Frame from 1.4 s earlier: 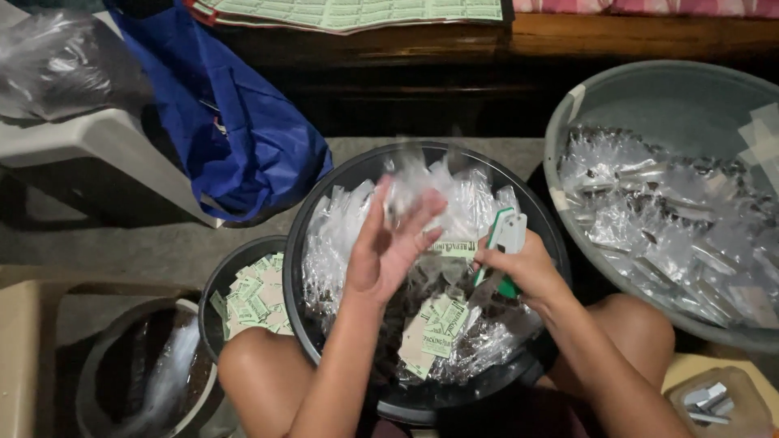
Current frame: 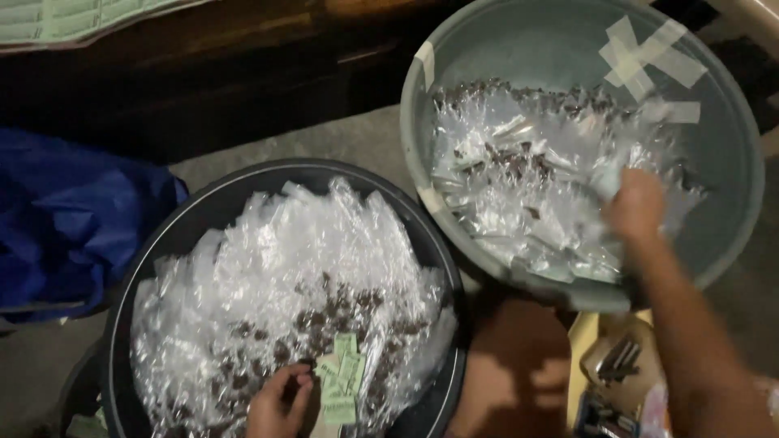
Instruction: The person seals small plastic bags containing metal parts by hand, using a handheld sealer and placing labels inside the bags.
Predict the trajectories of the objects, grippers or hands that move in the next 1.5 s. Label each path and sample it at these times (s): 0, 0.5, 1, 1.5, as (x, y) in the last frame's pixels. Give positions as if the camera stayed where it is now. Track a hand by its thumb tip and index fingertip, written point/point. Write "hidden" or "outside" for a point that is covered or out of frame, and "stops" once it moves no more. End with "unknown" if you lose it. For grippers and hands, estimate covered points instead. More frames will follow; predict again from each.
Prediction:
green and white stapler: (610, 181) (609, 191) (526, 236) (405, 302)
left hand: (308, 389)/(304, 372) (294, 377)/(294, 362) (286, 377)/(287, 367) (367, 387)/(357, 379)
right hand: (606, 190)/(625, 175) (614, 205)/(619, 190) (575, 198)/(572, 178) (383, 335)/(400, 300)

